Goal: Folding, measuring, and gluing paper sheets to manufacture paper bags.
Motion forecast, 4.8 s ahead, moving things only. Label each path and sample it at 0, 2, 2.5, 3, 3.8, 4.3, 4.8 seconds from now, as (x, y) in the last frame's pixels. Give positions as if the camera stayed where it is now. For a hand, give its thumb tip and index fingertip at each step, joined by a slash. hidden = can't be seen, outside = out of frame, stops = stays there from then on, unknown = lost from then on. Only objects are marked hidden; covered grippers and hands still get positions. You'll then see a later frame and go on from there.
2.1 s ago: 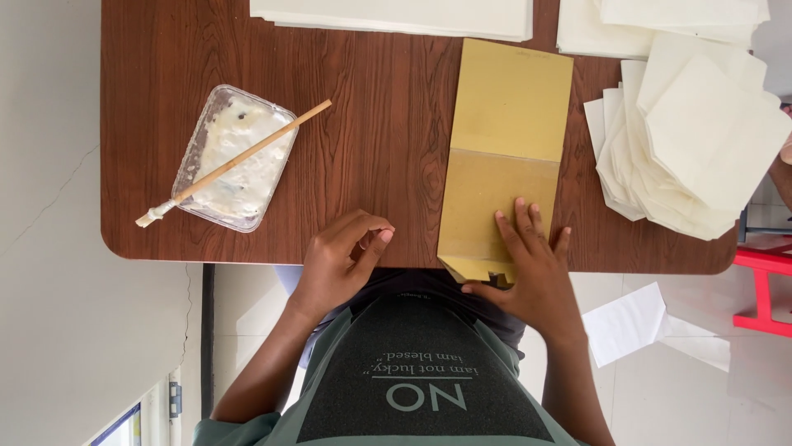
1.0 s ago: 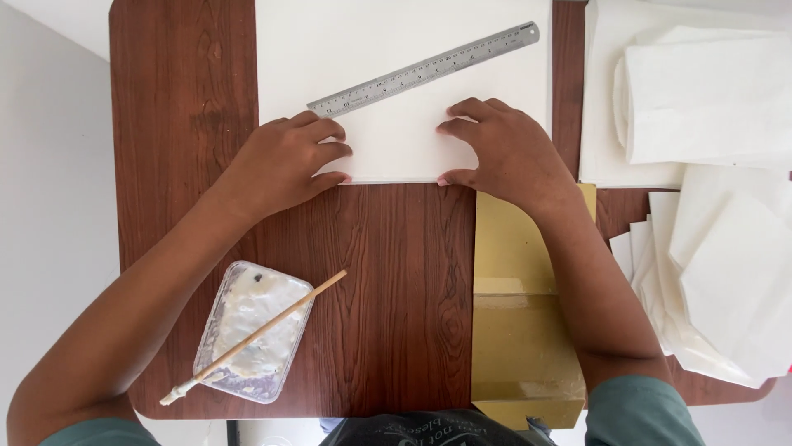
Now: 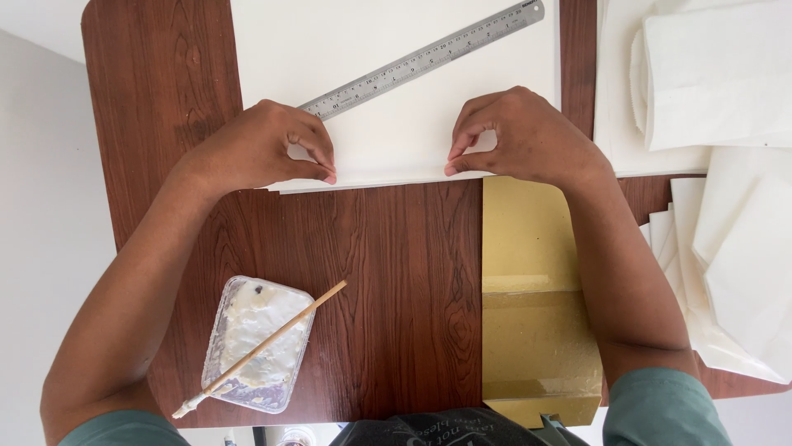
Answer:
yellow cardboard template: (538, 297) hidden (532, 298) (416, 354) (504, 261) (531, 239) (511, 235)
white paper sheet: (396, 81) hidden outside (525, 442) (517, 378) (480, 348) (496, 336)
left hand: (328, 179)/(328, 170) outside/(521, 427) outside/(493, 444) outside outside (438, 357)/(438, 317) (429, 339)/(437, 300)

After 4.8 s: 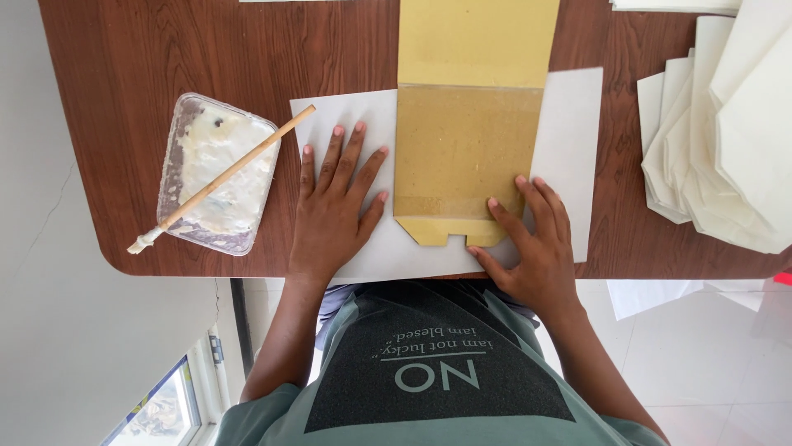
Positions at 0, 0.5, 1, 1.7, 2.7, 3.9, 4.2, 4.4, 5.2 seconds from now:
yellow cardboard template: (471, 93) (467, 98) (471, 91) (471, 89) (469, 91) (467, 105) (469, 103) (502, 102) (498, 91)
white paper sheet: (445, 180) (444, 174) (442, 174) (442, 175) (442, 176) (448, 191) (474, 200) (470, 186) (468, 175)
left hand: (381, 189)/(385, 149) (389, 182)/(387, 140) (395, 185)/(386, 141) (408, 194)/(384, 141) (407, 194)/(383, 144) (368, 256)/(351, 235) (413, 265)/(416, 246) (441, 268)/(453, 262) (448, 236)/(460, 151)
right hand: (469, 245)/(490, 202) (471, 244)/(474, 214) (474, 235)/(477, 206) (474, 237)/(476, 208) (476, 238)/(478, 207) (470, 248)/(475, 219) (472, 249)/(477, 218) (481, 244)/(491, 204) (482, 243)/(483, 195)

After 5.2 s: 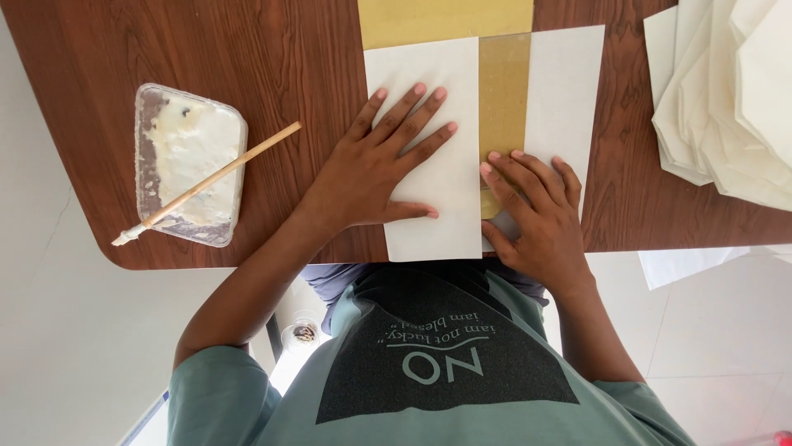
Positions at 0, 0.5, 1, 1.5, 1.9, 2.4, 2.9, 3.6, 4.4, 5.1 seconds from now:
yellow cardboard template: (497, 52) (501, 72) (501, 72) (501, 72) (434, 53) (430, 49) (434, 37) (435, 38) (432, 50) (432, 50)
white paper sheet: (464, 149) (465, 151) (456, 157) (448, 177) (442, 182) (443, 176) (446, 165) (447, 163) (458, 174) (457, 170)
left hand: (444, 216)/(454, 122) (438, 180)/(456, 123) (427, 149)/(438, 117) (442, 187)/(450, 114) (440, 191)/(451, 118) (442, 192)/(450, 114) (441, 195)/(449, 109) (444, 192)/(459, 104) (454, 185)/(455, 91) (475, 208)/(478, 110)
right hand: (482, 223)/(481, 170) (501, 237)/(488, 183) (396, 277)/(380, 227) (455, 57)/(430, 24) outside outside outside outside (539, 151)/(589, 105) (543, 135)/(552, 147)

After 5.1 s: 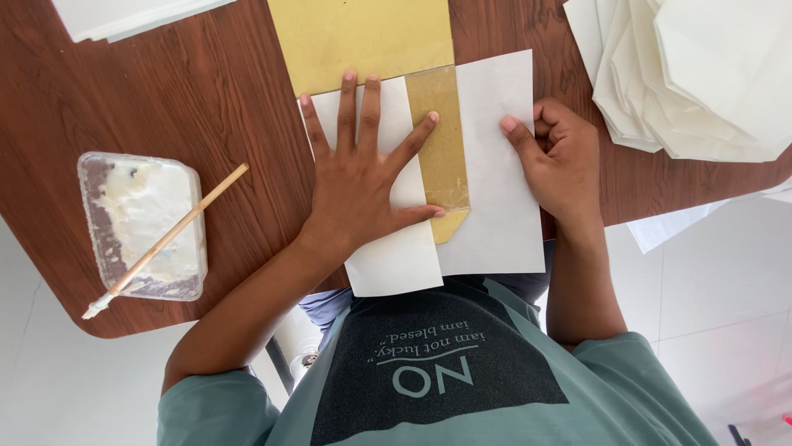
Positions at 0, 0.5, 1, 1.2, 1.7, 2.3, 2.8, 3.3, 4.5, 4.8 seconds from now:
white paper sheet: (427, 173) (422, 173) (403, 178) (401, 178) (398, 178) (399, 179) (400, 179) (401, 184) (402, 176) (402, 174)
left hand: (452, 208)/(435, 111) (438, 196)/(421, 107) (392, 182)/(382, 111) (395, 180)/(388, 109) (398, 180)/(388, 110) (403, 182)/(388, 112) (403, 186)/(389, 114) (404, 189)/(392, 117) (414, 215)/(391, 116) (413, 222)/(387, 114)
right hand: (504, 123)/(515, 134) (512, 135)/(523, 145) (469, 156)/(481, 165) (457, 156)/(474, 166) (443, 152)/(460, 164) (413, 150)/(422, 162) (409, 152)/(421, 161) (410, 153)/(419, 160) (425, 162)/(438, 86) (422, 165)/(436, 86)

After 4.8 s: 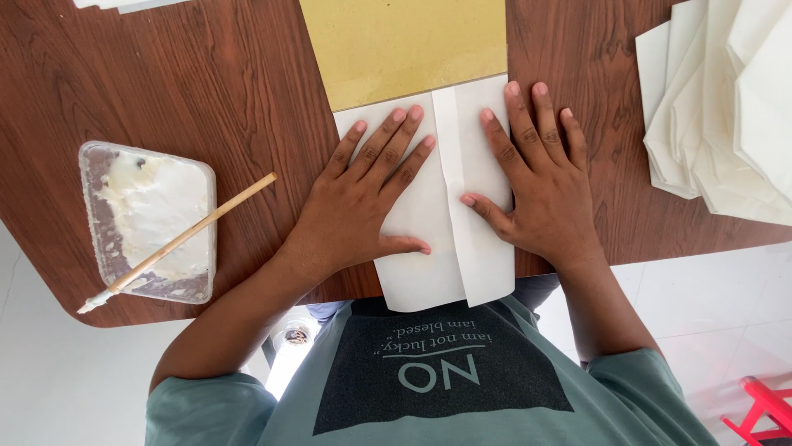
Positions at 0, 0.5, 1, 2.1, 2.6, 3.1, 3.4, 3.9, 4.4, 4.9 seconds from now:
yellow cardboard template: (415, 72) (415, 72) hidden hidden hidden (402, 82) (401, 86) (401, 81) (394, 80) (396, 71)
white paper sheet: (436, 201) (431, 204) (433, 200) (406, 214) (400, 216) (409, 223) (408, 222) (411, 211) (416, 209) (417, 207)
left hand: (440, 250)/(429, 137) (438, 199)/(434, 129) (419, 163)/(436, 129) (445, 186)/(415, 129) (433, 180)/(432, 111) (439, 187)/(433, 120) (440, 189)/(418, 125) (414, 186)/(410, 122) (421, 188)/(417, 124) (420, 187)/(405, 141)
right hand: (458, 194)/(484, 113) (467, 183)/(465, 125) (459, 261)/(433, 222) unknown

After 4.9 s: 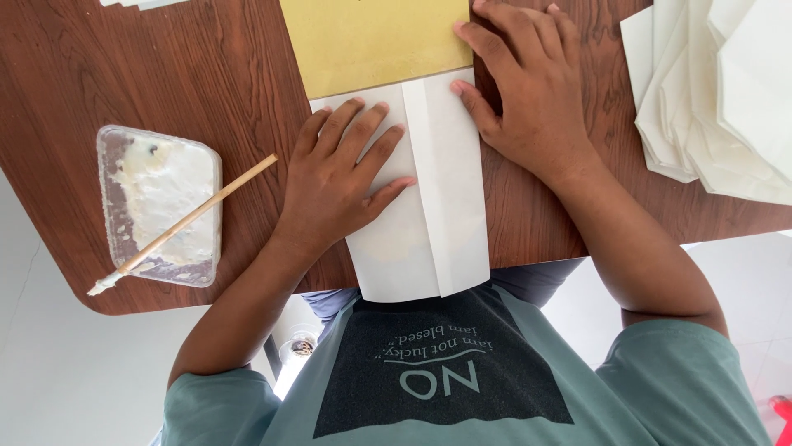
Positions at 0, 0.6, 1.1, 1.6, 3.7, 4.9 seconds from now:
yellow cardboard template: (386, 59) (380, 70) (380, 70) (380, 70) (377, 71) (283, 135)
white paper sheet: (408, 192) (403, 194) (402, 192) (419, 204) (407, 191) (379, 214)
left hand: (412, 173)/(396, 127) (408, 168)/(405, 122) (391, 172)/(392, 125) (400, 182)/(388, 131) (400, 239)/(357, 145) (392, 266)/(355, 192)
right hand: (453, 76)/(460, 28) (436, 181)/(427, 129) (433, 304)/(412, 257) (479, 259)/(495, 196) (357, 90)/(378, 57) (213, 184)/(215, 182)

